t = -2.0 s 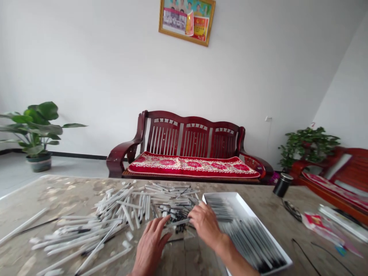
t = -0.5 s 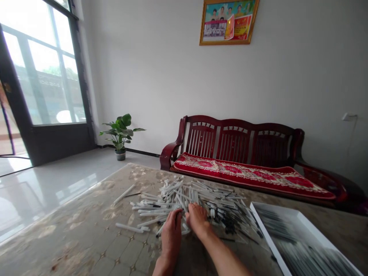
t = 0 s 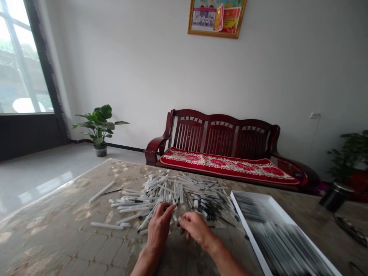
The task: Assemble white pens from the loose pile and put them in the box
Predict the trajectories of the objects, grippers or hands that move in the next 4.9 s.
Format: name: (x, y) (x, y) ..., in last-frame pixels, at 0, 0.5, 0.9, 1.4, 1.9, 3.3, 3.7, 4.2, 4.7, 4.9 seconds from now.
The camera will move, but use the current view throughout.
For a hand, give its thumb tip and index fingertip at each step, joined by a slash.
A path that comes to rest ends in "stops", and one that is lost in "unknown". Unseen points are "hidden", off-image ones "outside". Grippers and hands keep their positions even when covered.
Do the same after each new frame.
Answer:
white pen: (175, 218) (159, 209) (172, 209) (183, 211) (185, 211) (190, 208) (192, 208) stops
small black pen tip: hidden hidden hidden hidden (210, 217) (210, 209) (208, 210) (207, 210) hidden hidden
left hand: (167, 214)/(175, 206) (161, 205)/(162, 206) (176, 206)/(175, 207) (186, 208)/(185, 210) (187, 208)/(186, 210) (192, 208)/(191, 207) (193, 208)/(192, 207) (194, 208)/(193, 208) (197, 209)/(194, 209) (198, 209)/(195, 209)
right hand: (181, 218)/(180, 225) (224, 217)/(224, 210) (225, 216)/(222, 215) (214, 219)/(209, 219) (216, 221)/(209, 221) (211, 210)/(209, 208) (209, 210)/(207, 208) (209, 210)/(207, 208) (209, 210)/(207, 214) (211, 209)/(208, 218)

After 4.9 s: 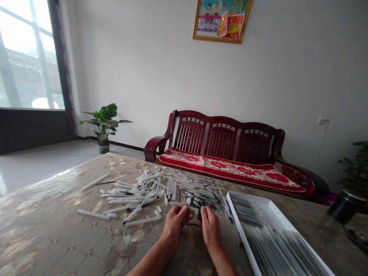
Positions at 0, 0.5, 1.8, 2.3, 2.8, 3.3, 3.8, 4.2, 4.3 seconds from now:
left hand: (189, 206)/(186, 205) (189, 206)/(186, 206) (190, 207)/(186, 208) (191, 205)/(195, 216) (180, 201)/(179, 200) (179, 200)/(178, 202) (181, 200)/(179, 202) (182, 201)/(181, 203) (184, 202)/(182, 203)
right hand: (203, 207)/(199, 216) (202, 208)/(198, 215) (201, 207)/(199, 219) (204, 204)/(203, 217) (200, 215)/(195, 213) (203, 216)/(198, 214) (204, 216)/(197, 213) (201, 213)/(195, 208) (200, 213)/(195, 209)

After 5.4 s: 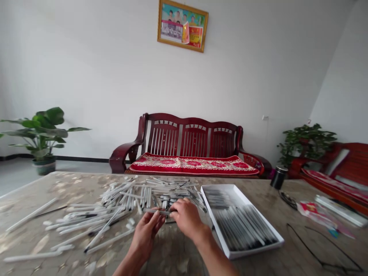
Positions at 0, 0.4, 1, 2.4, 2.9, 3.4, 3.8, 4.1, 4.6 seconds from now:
white pen: (160, 212) (214, 196) (219, 196) hidden hidden hidden hidden hidden hidden
white pen: hidden hidden hidden (142, 212) (153, 213) (135, 210) (135, 211) (136, 212) (145, 205)
left hand: (162, 212)/(159, 210) (161, 213)/(157, 208) (160, 214)/(158, 213) (134, 212)/(139, 210) (154, 220)/(159, 207) (137, 205)/(141, 209) (141, 207)/(140, 209) (143, 208)/(142, 210) (147, 206)/(146, 209)
right hand: (171, 214)/(169, 213) (217, 199)/(215, 198) (227, 199)/(224, 199) (148, 209)/(151, 206) (156, 221)/(156, 228) (166, 225)/(164, 223) (174, 221)/(171, 222) (179, 226)/(174, 228) (180, 224)/(175, 228)

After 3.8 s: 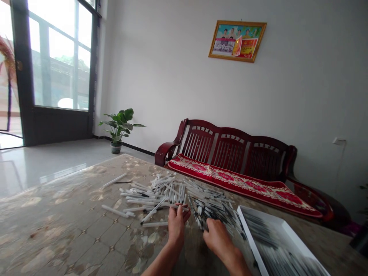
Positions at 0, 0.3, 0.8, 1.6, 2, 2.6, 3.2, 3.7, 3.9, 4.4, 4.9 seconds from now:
white pen: (176, 205) (177, 207) (185, 203) (189, 212) (190, 214) (193, 216) (194, 215) stops
left hand: (181, 203)/(180, 205) (182, 205)/(181, 206) (186, 204)/(185, 208) (195, 212)/(194, 213) (196, 212)/(194, 212) (198, 215)/(197, 215) (201, 216)/(198, 216) (203, 218)/(201, 218) stops
right hand: (209, 232)/(205, 231) (214, 239)/(209, 239) (215, 237)/(210, 239) (216, 222)/(213, 222) (214, 223)/(210, 222) (207, 220)/(207, 221) (208, 219)/(207, 222) (213, 218)/(207, 228) (210, 220)/(208, 228) (212, 219)/(209, 230) (211, 220)/(209, 232)

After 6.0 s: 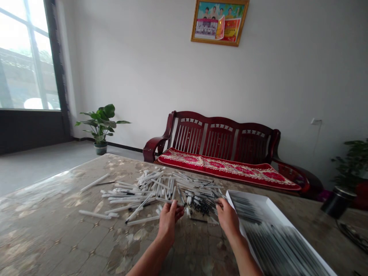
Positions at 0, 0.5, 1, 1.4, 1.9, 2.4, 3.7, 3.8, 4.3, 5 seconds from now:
white pen: (170, 202) (168, 202) (180, 195) (197, 204) (199, 203) (198, 204) (197, 207) (196, 209) (241, 205) hidden
left hand: (178, 198)/(176, 204) (173, 197)/(172, 202) (183, 206)/(185, 209) (188, 214)/(192, 210) (187, 214)/(192, 210) (187, 213)/(191, 210) (185, 212)/(191, 208) (185, 212)/(191, 209) (184, 210)/(186, 200) (187, 214)/(191, 214)
right hand: (217, 204)/(214, 202) (196, 214)/(188, 208) (200, 214)/(194, 211) (210, 197)/(209, 197) (209, 198)/(208, 198) (210, 198)/(209, 198) (200, 202)/(200, 197) (201, 204)/(201, 197) (247, 208)/(245, 207) (257, 205)/(252, 205)

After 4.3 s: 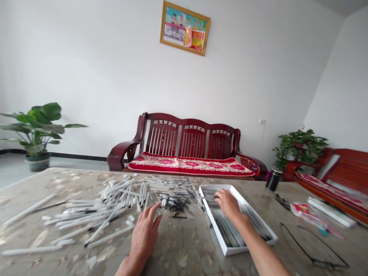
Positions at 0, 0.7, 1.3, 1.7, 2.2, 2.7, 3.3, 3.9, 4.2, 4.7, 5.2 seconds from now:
white pen: hidden hidden (139, 208) (144, 205) (139, 208) (131, 210) (136, 212) (149, 212) (145, 211) (148, 210) (152, 212)
thin pen refill: hidden hidden hidden hidden hidden hidden (163, 209) (168, 205) (170, 199) hidden hidden
left hand: (158, 214)/(160, 204) (161, 217)/(165, 217) (163, 227)/(168, 228) (151, 213)/(153, 208) (145, 206)/(146, 205) (142, 203)/(144, 206) (146, 206)/(143, 209) (156, 208)/(154, 211) (152, 208)/(150, 209) (153, 208)/(152, 209) (160, 210)/(157, 211)
right hand: (215, 198)/(214, 197) (223, 194)/(220, 195) (146, 209)/(143, 216) (142, 199)/(138, 199) (161, 205)/(160, 204) (166, 211)/(161, 208) (171, 212)/(167, 212) (164, 206)/(165, 205) (173, 206)/(171, 200) (182, 214)/(176, 213) (179, 209)/(177, 210)

